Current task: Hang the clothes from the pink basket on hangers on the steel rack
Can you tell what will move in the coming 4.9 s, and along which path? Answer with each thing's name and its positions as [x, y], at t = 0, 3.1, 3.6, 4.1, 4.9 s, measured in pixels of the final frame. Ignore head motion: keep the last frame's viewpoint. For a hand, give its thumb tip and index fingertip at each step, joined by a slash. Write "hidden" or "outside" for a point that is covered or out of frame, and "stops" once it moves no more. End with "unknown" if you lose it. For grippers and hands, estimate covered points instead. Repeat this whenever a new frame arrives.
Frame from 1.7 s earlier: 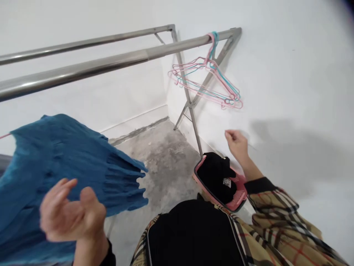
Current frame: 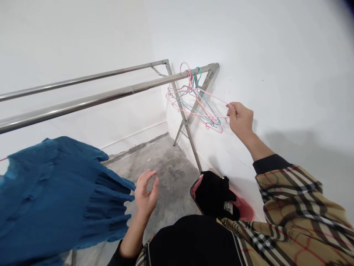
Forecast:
pink wire hanger: [195, 102] [152, 167] [124, 184] [128, 179] [120, 181]
black long-sleeved top: [211, 194] [178, 185] [146, 219] [148, 215] [137, 215]
left hand: [156, 179]/[155, 174] [174, 196]/[168, 178] [142, 193]/[144, 189] [144, 210]/[147, 194] [134, 204]/[128, 190]
right hand: [230, 105]/[226, 108] [171, 162]/[164, 160] [139, 191]/[137, 172] [122, 183]/[124, 189] [128, 180]/[139, 186]

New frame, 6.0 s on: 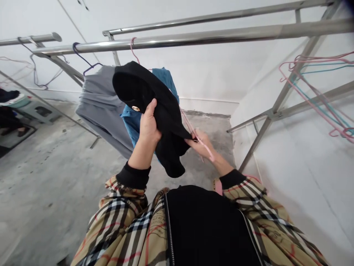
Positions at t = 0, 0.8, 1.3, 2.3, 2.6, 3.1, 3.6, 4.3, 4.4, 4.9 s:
pink wire hanger: [192, 133] [254, 99] [252, 103] [229, 131] [229, 159] [213, 168] [218, 164] [203, 161] [201, 161] [203, 142]
black long-sleeved top: [158, 111] [199, 140] [210, 145] [188, 162] [171, 167] [157, 160] [162, 164] [182, 175] [184, 172] [187, 154]
right hand: [186, 139]/[194, 139] [250, 112]/[263, 108] [250, 119]/[260, 113] [230, 127]/[230, 133] [232, 153]/[229, 159] [207, 165]/[207, 170] [214, 161]/[213, 166] unknown

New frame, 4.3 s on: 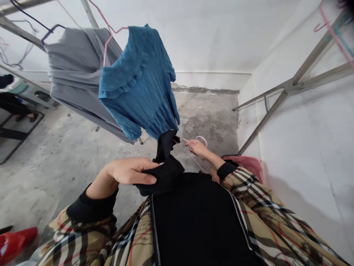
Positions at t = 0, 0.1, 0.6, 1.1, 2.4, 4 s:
pink wire hanger: [198, 146] [196, 145] [198, 125] [208, 117] [177, 126] hidden
black long-sleeved top: [165, 166] [169, 161] [180, 138] [193, 136] [194, 134] hidden
blue ruffled dress on a hanger: [141, 83] [141, 83] [141, 83] [141, 83] [141, 83] [137, 105]
left hand: [157, 184]/[158, 188] [159, 178]/[160, 181] [165, 148]/[168, 148] [182, 157]/[183, 149] [143, 139]/[147, 132] [74, 67]/[76, 62]

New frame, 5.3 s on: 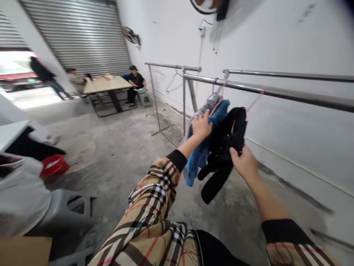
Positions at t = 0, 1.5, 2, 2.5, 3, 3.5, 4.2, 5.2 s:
pink wire hanger: [243, 118] hidden hidden hidden hidden [248, 107] stops
black long-sleeved top: [226, 151] [229, 141] stops
black garment with white lace trim: hidden outside outside outside hidden outside outside [298, 254]
blue ruffled dress on a hanger: [200, 149] [229, 140] stops
left hand: [211, 123]/[209, 111] outside outside outside outside outside outside [318, 204]/[310, 205]
right hand: [233, 148]/[236, 146] outside outside unknown

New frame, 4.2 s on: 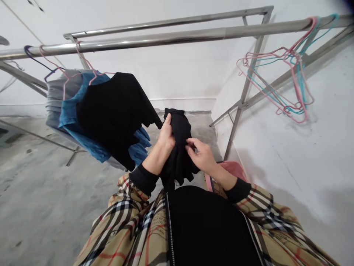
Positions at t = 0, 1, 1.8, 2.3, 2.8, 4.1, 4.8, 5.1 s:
black garment with white lace trim: [179, 146] [165, 148] [194, 136] [202, 132] [176, 129] [184, 163] [183, 161] [181, 153]
pink wire hanger: [274, 80] [274, 80] [274, 80] [274, 80] [274, 80] [275, 74] [274, 66] [248, 101]
left hand: [171, 112]/[182, 117] [156, 118]/[162, 121] [159, 132]/[157, 133] [183, 128]/[184, 127] [166, 107]/[169, 108] [187, 146]/[185, 143] [182, 138]/[181, 137] [172, 132]/[176, 134]
right hand: [186, 148]/[185, 143] [173, 133]/[179, 135] unknown

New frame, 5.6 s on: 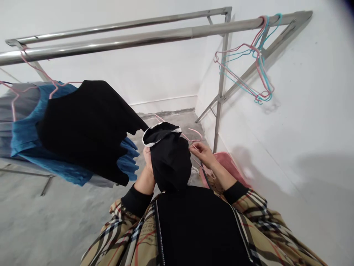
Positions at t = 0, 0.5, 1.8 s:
black garment with white lace trim: [169, 157] [170, 155] [183, 158]
pink wire hanger: [185, 140] [193, 141] [172, 130]
left hand: [153, 137]/[164, 137] [142, 136]/[155, 134] [191, 155]/[182, 145]
right hand: [190, 149]/[192, 151] [197, 143]/[200, 147] [175, 135]/[178, 139]

